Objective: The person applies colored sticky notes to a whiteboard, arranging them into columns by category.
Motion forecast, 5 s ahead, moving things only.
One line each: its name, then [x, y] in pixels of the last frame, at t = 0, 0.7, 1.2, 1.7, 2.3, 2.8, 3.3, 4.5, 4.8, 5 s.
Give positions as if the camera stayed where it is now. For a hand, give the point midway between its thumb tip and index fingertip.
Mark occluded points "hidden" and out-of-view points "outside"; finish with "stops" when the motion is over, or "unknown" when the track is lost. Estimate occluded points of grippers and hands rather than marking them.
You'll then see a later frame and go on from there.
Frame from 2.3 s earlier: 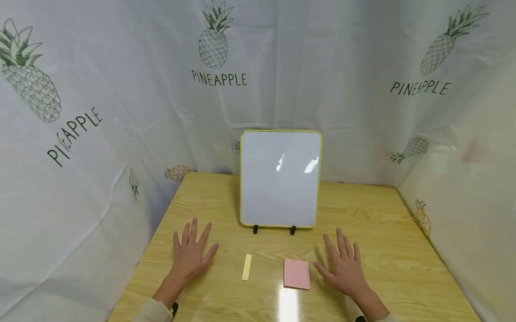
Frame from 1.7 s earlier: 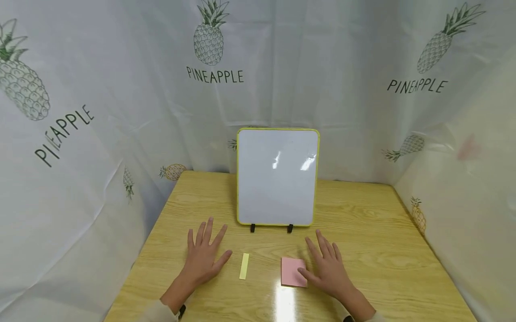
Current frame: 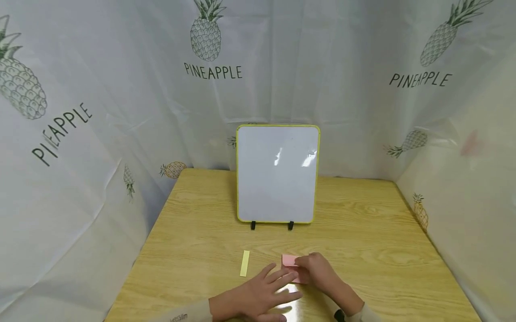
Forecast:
pink square sticky note: [291, 262] [293, 257] [295, 252] [296, 249] [304, 226] [302, 219] [291, 195] [254, 134] [250, 139] [251, 141]
right hand: [299, 274] [298, 261] [299, 253] [301, 247] [313, 225] [309, 219] [299, 197] [260, 134] [259, 142] [263, 148]

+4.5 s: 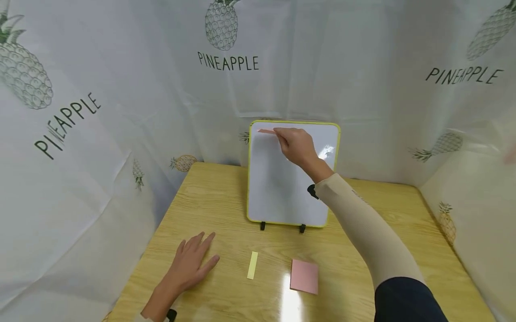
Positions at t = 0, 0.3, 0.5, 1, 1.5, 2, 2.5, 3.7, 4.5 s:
pink square sticky note: [269, 131] [265, 136] [266, 139] [266, 142] [266, 144] [266, 145] [267, 146] [259, 151] [264, 147]
left hand: [214, 248] [215, 249] [215, 249] [216, 244] [226, 190] [246, 142] [257, 138] stops
right hand: [276, 131] [275, 140] [278, 147] [275, 149] [272, 147] [272, 149] [272, 151] [258, 148] [266, 149]

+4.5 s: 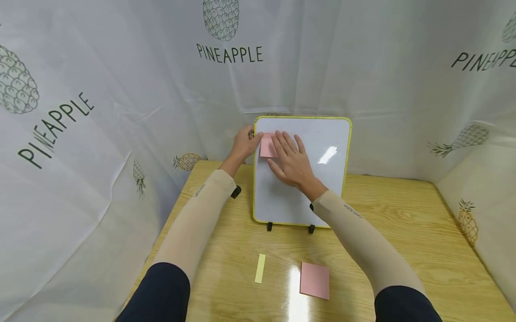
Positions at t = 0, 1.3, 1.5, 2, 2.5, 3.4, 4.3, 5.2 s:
left hand: [261, 134] [258, 135] [254, 139] [230, 171] [217, 213] [227, 248] [250, 270] [307, 312]
right hand: [272, 147] [290, 157] [297, 165] [314, 183] [335, 217] [345, 257] [326, 271] [311, 297]

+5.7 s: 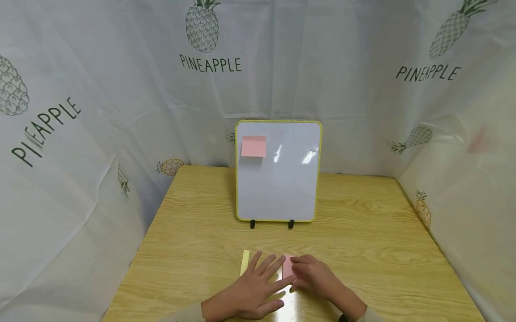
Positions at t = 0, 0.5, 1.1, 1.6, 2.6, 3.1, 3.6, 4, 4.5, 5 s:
pink square sticky note: [289, 268] [289, 269] [289, 269] [289, 268] [291, 264] [291, 261] [294, 260] [296, 258] [296, 252] [297, 248]
left hand: [291, 296] [292, 298] [291, 299] [290, 301] [290, 303] [293, 310] [298, 312] unknown
right hand: [294, 285] [294, 284] [294, 283] [296, 283] [299, 281] [297, 273] [299, 267] [301, 259] [300, 250] [304, 244]

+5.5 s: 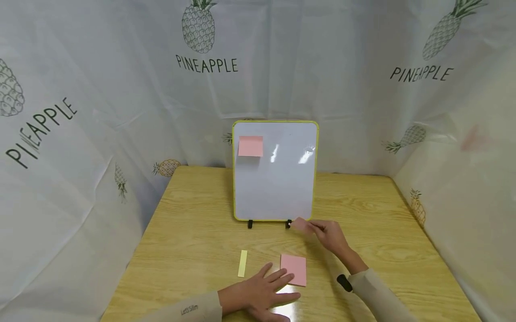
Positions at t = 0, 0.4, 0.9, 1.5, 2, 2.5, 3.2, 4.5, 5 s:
pink square sticky note: [302, 226] [299, 224] [299, 214] [290, 191] [268, 173] [252, 172] [249, 180] [248, 183] [242, 186]
left hand: [296, 314] [298, 310] [267, 273] [229, 239] [222, 237] [223, 224] [225, 211] [239, 176] [239, 175]
right hand: [311, 228] [308, 226] [306, 216] [296, 192] [275, 176] [259, 174] [253, 185] [248, 189] [242, 186]

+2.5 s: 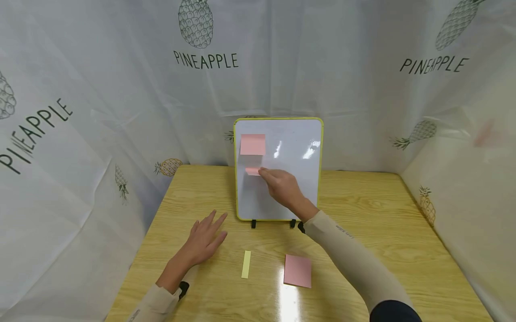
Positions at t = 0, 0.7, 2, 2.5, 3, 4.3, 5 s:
pink square sticky note: [255, 172] [251, 180] [250, 183] [244, 186] [250, 184] stops
left hand: [225, 227] [228, 213] [241, 176] [242, 175] [240, 176] [239, 176] [223, 210]
right hand: [262, 174] [256, 185] [251, 190] [244, 186] [254, 186] [273, 197] [292, 213]

